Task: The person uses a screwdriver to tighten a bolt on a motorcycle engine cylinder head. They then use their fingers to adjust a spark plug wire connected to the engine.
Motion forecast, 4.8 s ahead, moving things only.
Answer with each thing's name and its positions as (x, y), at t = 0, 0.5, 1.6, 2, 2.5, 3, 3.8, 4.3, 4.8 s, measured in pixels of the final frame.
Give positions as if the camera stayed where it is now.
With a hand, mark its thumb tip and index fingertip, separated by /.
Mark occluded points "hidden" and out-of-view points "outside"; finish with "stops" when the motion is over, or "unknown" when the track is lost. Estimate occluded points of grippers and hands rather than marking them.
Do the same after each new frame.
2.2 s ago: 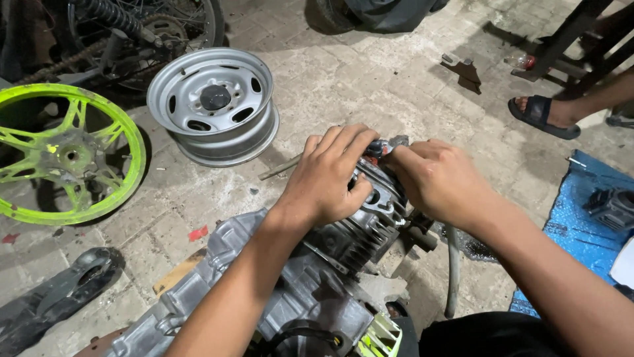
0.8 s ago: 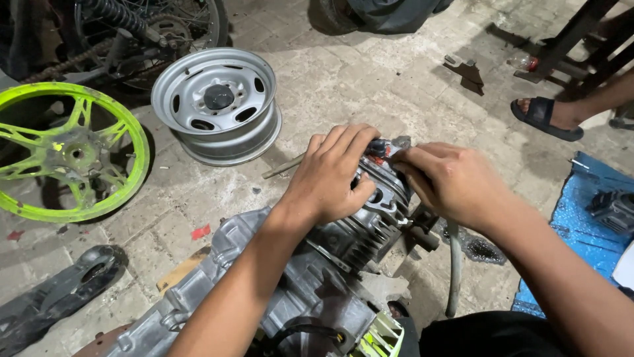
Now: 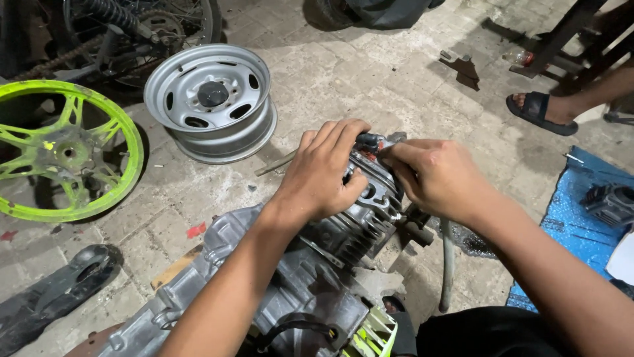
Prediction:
tan hose with black elbow connector: (293, 156) (293, 156) hidden hidden (316, 131) (324, 119) stops
left hand: (355, 174)/(367, 125) (354, 171)/(363, 127) (353, 165)/(363, 131) (356, 164)/(351, 160) (352, 169)/(347, 147) (359, 171)/(355, 144) (357, 168)/(366, 156) stops
right hand: (395, 160)/(396, 171) (392, 162)/(386, 165) (399, 161)/(395, 155) (395, 158)/(386, 146) (398, 154)/(388, 147) (404, 148)/(390, 144) (399, 158)/(387, 155) (398, 150)/(388, 146) (395, 159)/(385, 157)

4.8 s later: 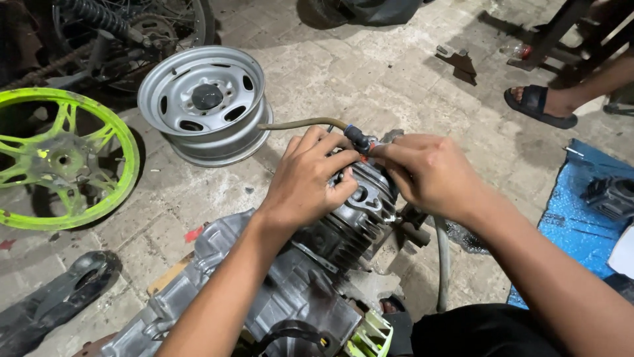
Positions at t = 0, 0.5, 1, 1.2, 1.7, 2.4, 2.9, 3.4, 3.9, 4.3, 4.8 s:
right hand: (385, 160)/(375, 159) (386, 160)/(386, 170) (380, 161)/(381, 167) (380, 160)/(380, 169) (378, 165)/(380, 170) (382, 165)/(377, 168) (376, 163)/(377, 166) (403, 169)/(389, 172) (395, 168)/(375, 172) (409, 176)/(388, 171) (402, 177)/(374, 162)

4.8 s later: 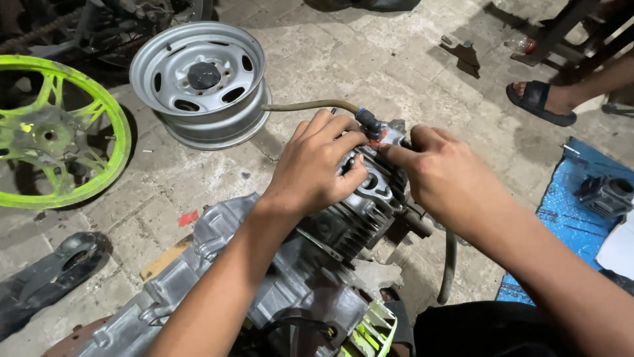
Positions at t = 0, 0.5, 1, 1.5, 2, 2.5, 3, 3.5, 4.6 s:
right hand: (415, 165)/(386, 149) (413, 158)/(388, 145) (418, 154)/(390, 144) (421, 151)/(389, 142) (413, 148)/(380, 141) (417, 151)/(382, 144) (415, 147)/(381, 144) (407, 145)/(382, 138) (394, 147)/(392, 143)

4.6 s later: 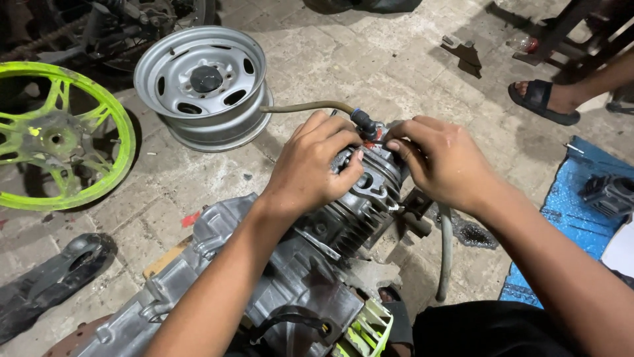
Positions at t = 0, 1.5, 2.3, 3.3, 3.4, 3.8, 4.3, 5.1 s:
left hand: (358, 154)/(360, 146) (359, 155)/(359, 146) (366, 149)/(361, 154) (348, 134)/(345, 149) (349, 135)/(345, 145) (352, 138)/(349, 138) (351, 139)/(352, 145) (350, 141)/(352, 143)
right hand: (393, 146)/(391, 142) (395, 151)/(392, 152) (389, 148)/(388, 151) (397, 155)/(391, 149) (396, 154)/(388, 150) (395, 153)/(387, 156) (387, 154)/(386, 166) (403, 167)/(398, 160)

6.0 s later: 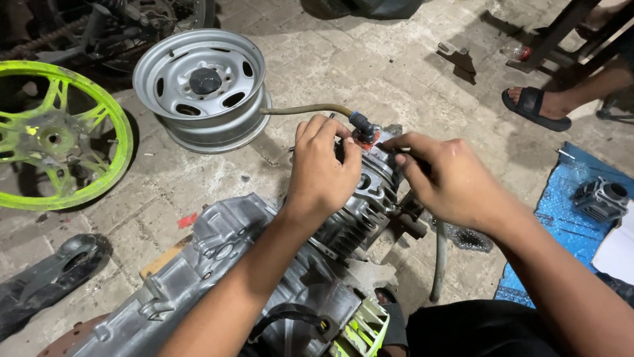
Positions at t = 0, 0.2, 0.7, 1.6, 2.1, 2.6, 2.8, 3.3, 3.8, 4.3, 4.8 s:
right hand: (403, 163)/(391, 154) (394, 163)/(384, 161) (393, 165)/(383, 161) (393, 162)/(380, 166) (392, 156)/(373, 155) (400, 155)/(388, 151) (397, 160)/(384, 160) (400, 162)/(384, 161) (397, 164)/(388, 161) (397, 162)/(386, 158) (398, 164)/(387, 164)

